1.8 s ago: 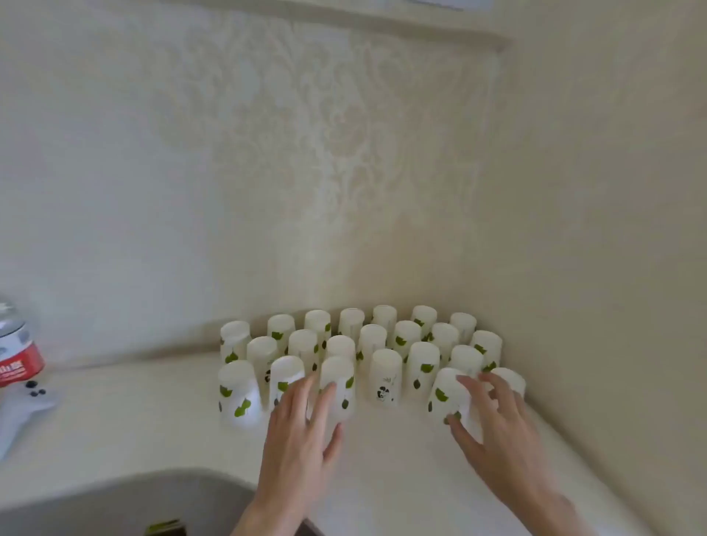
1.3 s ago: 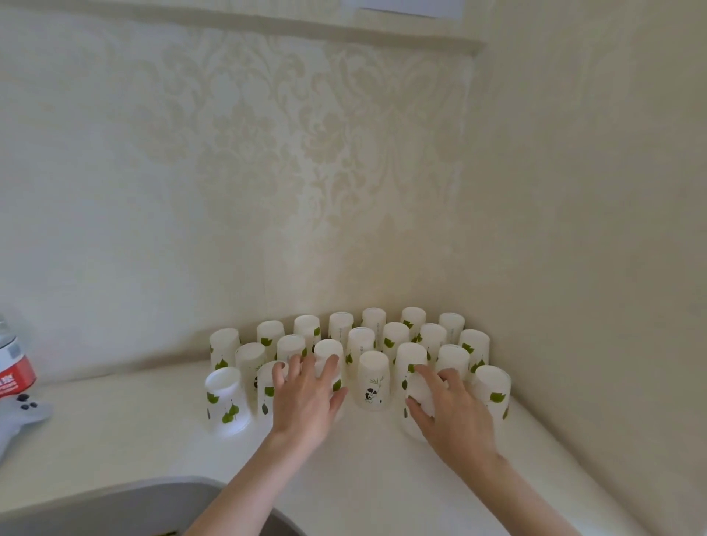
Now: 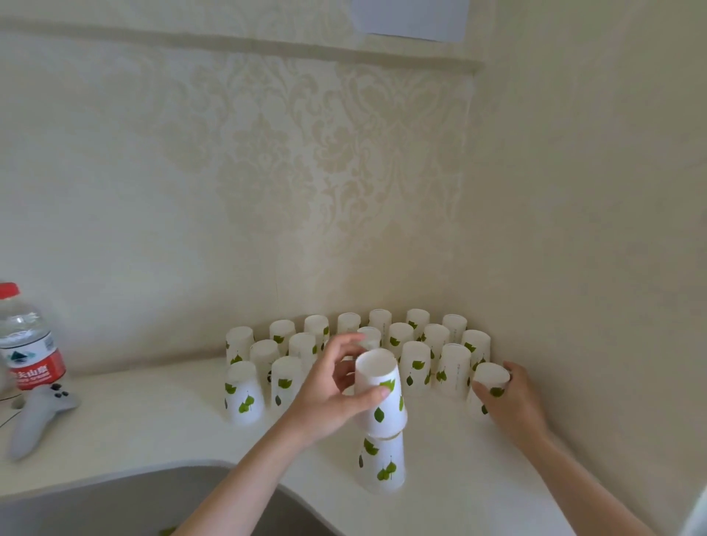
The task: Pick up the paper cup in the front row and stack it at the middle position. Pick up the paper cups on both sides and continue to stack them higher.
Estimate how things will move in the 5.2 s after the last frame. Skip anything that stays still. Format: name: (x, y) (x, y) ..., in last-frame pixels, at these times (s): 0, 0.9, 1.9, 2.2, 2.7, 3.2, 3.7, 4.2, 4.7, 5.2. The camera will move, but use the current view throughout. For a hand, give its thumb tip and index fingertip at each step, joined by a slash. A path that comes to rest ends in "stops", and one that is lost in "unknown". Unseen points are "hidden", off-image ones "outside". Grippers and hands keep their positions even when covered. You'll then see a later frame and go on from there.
leaf-print paper cup: (380, 393) (381, 471) hidden hidden hidden hidden hidden hidden hidden hidden
leaf-print paper cup: (488, 390) (381, 428) (386, 450) hidden hidden hidden hidden hidden hidden hidden
leaf-print paper cup: (286, 385) (286, 384) (381, 404) (382, 423) (378, 442) hidden hidden hidden hidden hidden
leaf-print paper cup: (452, 370) (452, 370) (453, 367) (461, 366) (381, 388) (376, 420) hidden hidden hidden hidden
leaf-print paper cup: (243, 392) (243, 392) (243, 392) (243, 392) (250, 392) (342, 368) (380, 416) (379, 419) (379, 419) hidden
leaf-print paper cup: (475, 349) (475, 349) (475, 349) (475, 349) (475, 349) (475, 349) (475, 349) (468, 363) (391, 340) (379, 410)
panda-print paper cup: (264, 360) (264, 360) (264, 360) (264, 360) (264, 360) (264, 360) (264, 360) (268, 360) (272, 345) (349, 319)
left hand: (387, 394)/(370, 339) (311, 384)/(281, 353) (392, 408)/(367, 355) (375, 408)/(351, 358) (265, 395)/(238, 376) (354, 387)/(338, 345) (398, 433)/(383, 390) (286, 358)/(267, 332) (280, 339)/(270, 319) (354, 311)/(348, 277)
right hand: (473, 384)/(502, 369) (372, 424)/(380, 384) (445, 367)/(469, 345) (454, 357)/(472, 344) (378, 381)/(382, 348) (387, 448)/(388, 390) (478, 372)/(477, 325) (462, 363)/(462, 339) (388, 334)/(384, 300) (368, 401)/(381, 335)

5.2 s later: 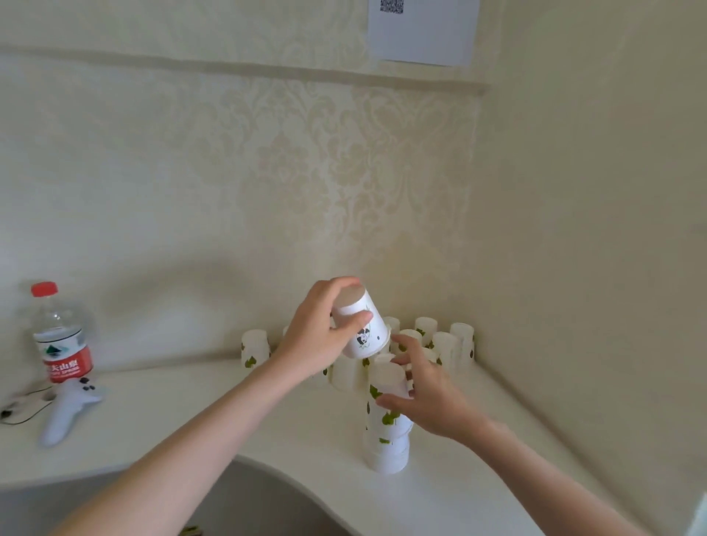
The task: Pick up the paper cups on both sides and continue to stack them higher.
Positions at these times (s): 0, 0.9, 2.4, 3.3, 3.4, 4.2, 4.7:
panda-print paper cup: (360, 322) (389, 416) hidden hidden hidden hidden hidden
leaf-print paper cup: (316, 355) (318, 356) (390, 392) (390, 407) (390, 407) hidden hidden
plain white paper cup: (346, 372) (346, 372) (346, 372) (328, 319) (347, 303) (390, 411) hidden
leaf-print paper cup: (444, 351) (444, 351) (444, 351) (441, 355) (442, 357) (396, 357) (385, 402)
left hand: (366, 312)/(360, 280) (336, 354)/(316, 330) (404, 392)/(386, 362) (338, 312)/(319, 298) (353, 295)/(338, 278) (298, 336)/(298, 341) (266, 354)/(237, 331)
right hand: (377, 399)/(390, 337) (408, 369)/(421, 341) (431, 420)/(425, 376) (431, 351)/(454, 343) (432, 351)/(454, 344) (398, 350)/(403, 334) (436, 325)/(434, 321)

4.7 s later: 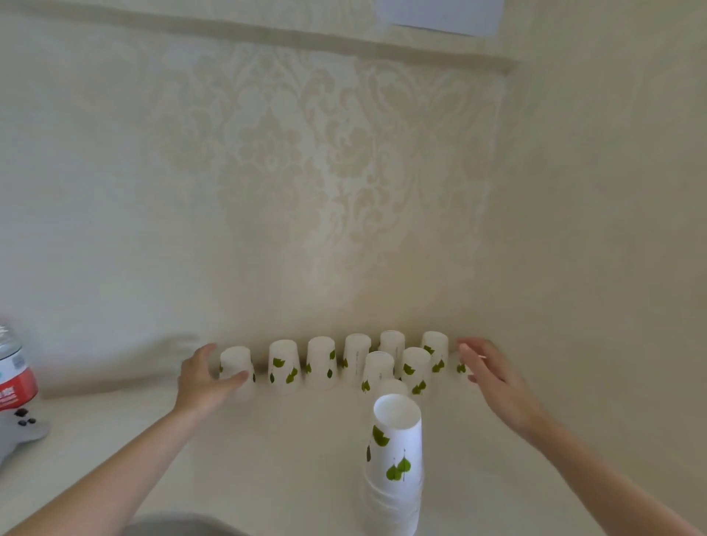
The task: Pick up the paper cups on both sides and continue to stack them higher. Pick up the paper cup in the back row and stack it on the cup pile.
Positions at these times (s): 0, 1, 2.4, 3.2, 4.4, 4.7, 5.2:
leaf-print paper cup: (236, 371) (396, 384) hidden hidden hidden hidden hidden
leaf-print paper cup: (468, 359) (461, 339) (399, 418) (399, 418) hidden hidden hidden
leaf-print paper cup: (284, 364) (284, 364) (289, 367) (380, 354) (396, 436) hidden hidden
leaf-print paper cup: (434, 353) (434, 353) (434, 353) (434, 353) (419, 367) (400, 439) (394, 428)
left hand: (249, 377)/(216, 348) (421, 387)/(400, 339) (301, 366)/(281, 348) (392, 361)/(380, 329) (393, 473)/(376, 389) (327, 463)/(342, 396) (349, 390)/(353, 373)
right hand: (457, 350)/(452, 343) (463, 328)/(474, 300) (438, 360)/(451, 330) (443, 362)/(436, 319) (426, 344)/(409, 313) (394, 425)/(375, 389) (375, 409)/(385, 370)

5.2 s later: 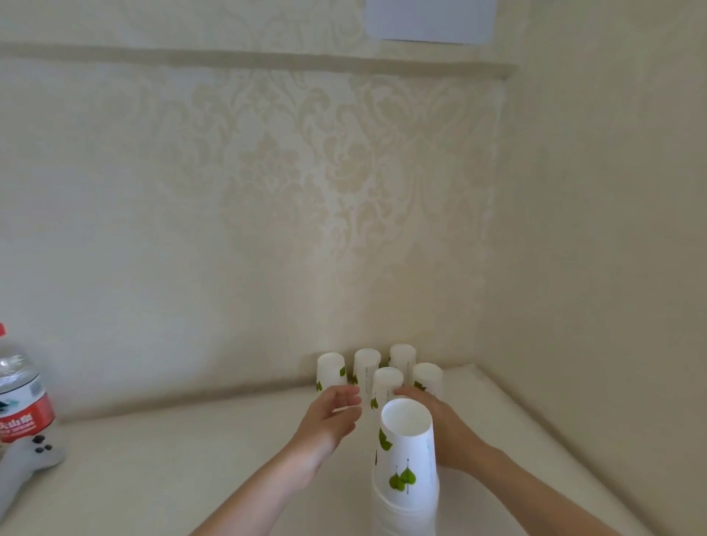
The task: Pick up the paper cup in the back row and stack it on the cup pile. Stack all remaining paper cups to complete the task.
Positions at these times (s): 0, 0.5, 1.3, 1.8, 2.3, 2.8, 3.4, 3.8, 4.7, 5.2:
panda-print paper cup: hidden (454, 377) (400, 450) (441, 398) hidden hidden hidden hidden hidden hidden
leaf-print paper cup: (330, 372) (330, 372) (335, 374) (337, 328) (446, 395) (443, 393) (397, 428) hidden hidden hidden
leaf-print paper cup: (387, 386) (387, 386) (387, 386) (387, 386) (387, 386) (393, 387) (397, 356) (391, 424) (391, 424) hidden
leaf-print paper cup: (367, 370) (367, 370) (367, 370) (367, 370) (367, 370) (367, 370) (367, 370) (367, 370) (349, 332) (395, 419)
leaf-print paper cup: (426, 382) (426, 382) (426, 382) (426, 382) (426, 382) (426, 382) (426, 382) (426, 382) (442, 379) (459, 344)
left hand: (356, 412)/(360, 393) (368, 399)/(363, 383) (358, 384)/(322, 359) (355, 325)/(332, 314) (469, 411)/(449, 367) (408, 398)/(391, 362) (408, 371)/(399, 325) (365, 383)/(366, 353) (354, 323)/(336, 312) (409, 427)/(392, 388)
right hand: (383, 432)/(394, 389) (452, 374)/(457, 347) (425, 496)/(410, 442) (431, 426)/(436, 384) (438, 461)/(473, 374) (432, 427)/(437, 389) (382, 462)/(385, 417) (427, 501)/(418, 425) (428, 382)/(446, 369) (452, 338)/(450, 329)

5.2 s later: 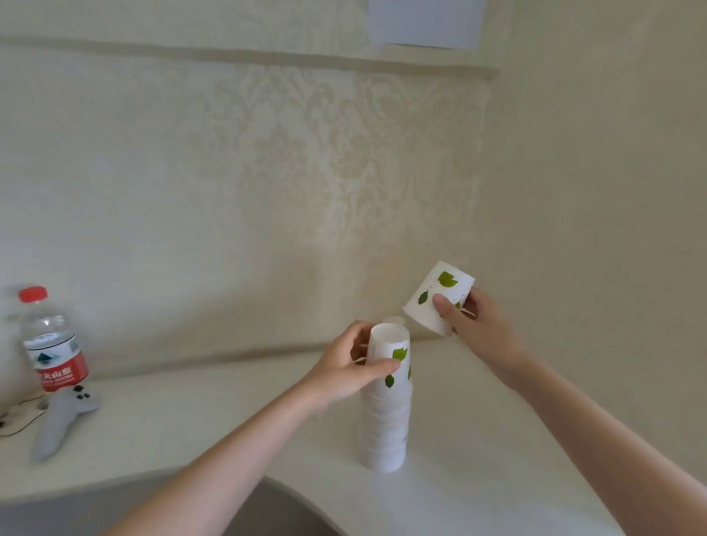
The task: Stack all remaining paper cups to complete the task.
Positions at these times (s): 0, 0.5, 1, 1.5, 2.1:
leaf-print paper cup: (439, 298) (385, 358) (390, 357) (387, 356) hidden
leaf-print paper cup: (393, 320) (393, 320) (395, 332) (411, 287) (386, 351)
left hand: (398, 364)/(385, 338) (379, 331)/(374, 308) (390, 333)/(397, 320) (345, 288)/(356, 292) (392, 319)/(395, 315)
right hand: (434, 296)/(433, 291) (379, 380)/(377, 347) (385, 341)/(414, 324) (403, 278)/(412, 277) (368, 364)/(376, 342)

